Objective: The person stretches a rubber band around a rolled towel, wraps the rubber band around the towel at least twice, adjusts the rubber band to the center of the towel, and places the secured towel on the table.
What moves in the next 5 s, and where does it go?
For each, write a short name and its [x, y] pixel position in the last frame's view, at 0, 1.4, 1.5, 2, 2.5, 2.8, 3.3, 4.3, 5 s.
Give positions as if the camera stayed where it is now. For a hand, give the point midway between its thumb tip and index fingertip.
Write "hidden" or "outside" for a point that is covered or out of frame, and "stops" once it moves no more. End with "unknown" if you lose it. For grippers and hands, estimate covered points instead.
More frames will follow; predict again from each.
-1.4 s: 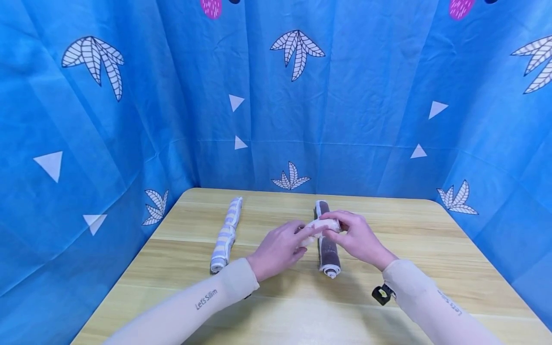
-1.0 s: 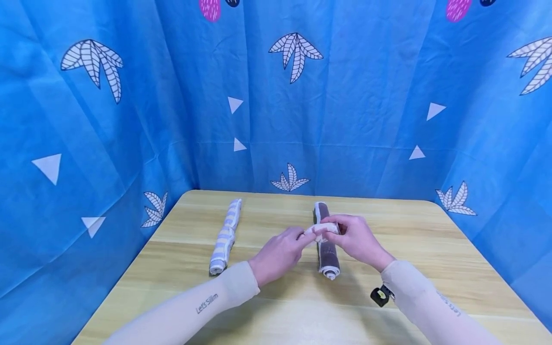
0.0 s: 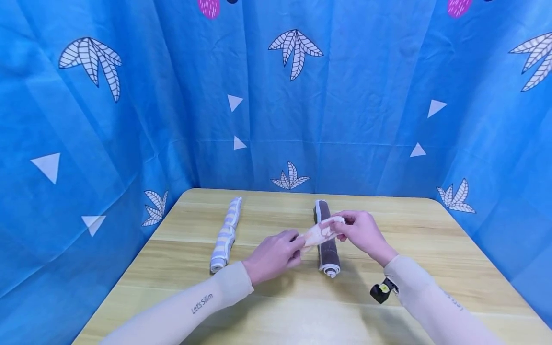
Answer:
left hand: [297, 252] [306, 244] [307, 244] [308, 249] [301, 255] [301, 251] [296, 244] [303, 246] [301, 252]

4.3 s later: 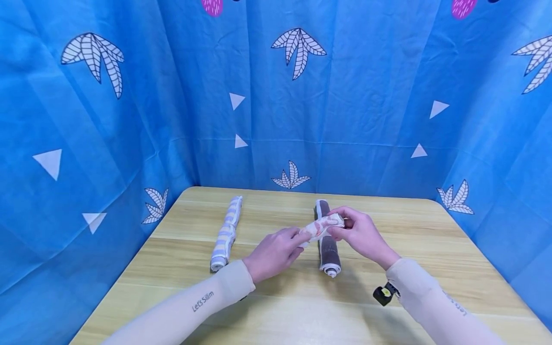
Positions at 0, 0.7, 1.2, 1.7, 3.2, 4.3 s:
white printed rolled towel: [309, 235] [312, 236] [307, 239] [299, 244] [311, 235] [310, 240]

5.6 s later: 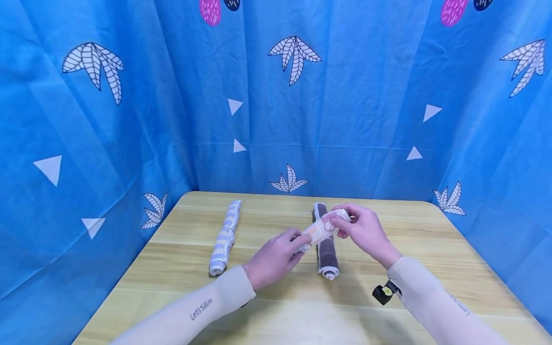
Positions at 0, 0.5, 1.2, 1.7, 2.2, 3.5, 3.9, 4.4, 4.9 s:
white printed rolled towel: [310, 238] [312, 234] [301, 241] [311, 240] [314, 234] [297, 245] [297, 242] [288, 238] [269, 234]
left hand: [304, 250] [299, 253] [292, 248] [302, 249] [302, 248] [294, 249] [294, 248] [286, 234] [267, 220]
right hand: [328, 216] [324, 220] [326, 220] [326, 220] [327, 219] [319, 221] [316, 220] [323, 211] [326, 218]

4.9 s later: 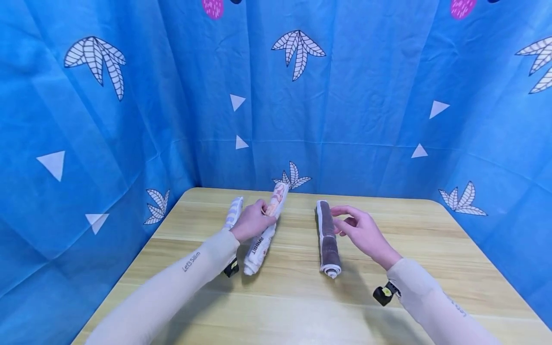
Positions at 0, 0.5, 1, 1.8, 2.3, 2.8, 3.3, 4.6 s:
white printed rolled towel: [267, 232] [260, 231] [256, 234] [253, 236] [252, 230] stops
left hand: [268, 217] [258, 214] [255, 220] [256, 224] [263, 216] [297, 217] [313, 217] [323, 222]
right hand: [329, 216] [329, 224] [328, 229] [327, 233] [339, 235] [357, 242] [367, 246] [387, 256]

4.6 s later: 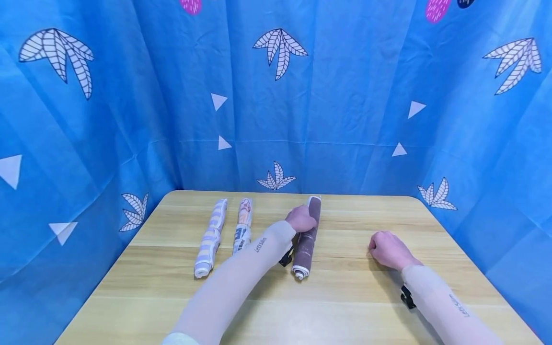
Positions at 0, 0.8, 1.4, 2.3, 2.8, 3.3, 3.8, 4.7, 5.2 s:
brown rolled towel: [308, 237] [314, 237] [314, 238] [315, 233] [311, 236] [312, 235] [310, 239] [312, 246] [313, 250]
left hand: [309, 222] [318, 213] [317, 216] [322, 230] [317, 233] [319, 232] [325, 239] [325, 249] [329, 249]
right hand: [371, 252] [368, 247] [366, 251] [365, 251] [368, 244] [353, 236] [347, 240] [336, 237] [329, 240]

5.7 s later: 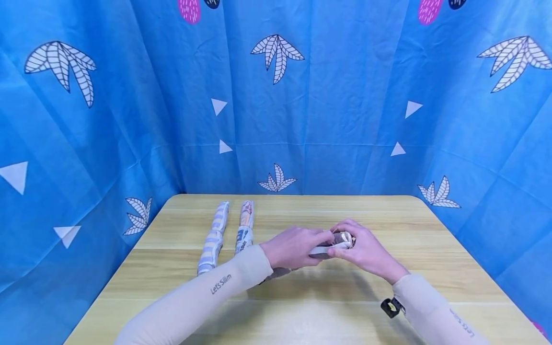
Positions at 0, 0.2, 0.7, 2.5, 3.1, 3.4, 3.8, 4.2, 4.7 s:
brown rolled towel: [314, 252] [308, 244] [306, 240] [307, 246] [301, 254] [302, 242] [303, 244] [303, 246] [303, 249]
left hand: [324, 253] [316, 247] [311, 243] [313, 244] [308, 233] [308, 241] [307, 245] stops
right hand: [326, 243] [335, 240] [350, 239] [332, 235] [332, 214] [323, 222] [311, 232] [308, 239] [316, 242]

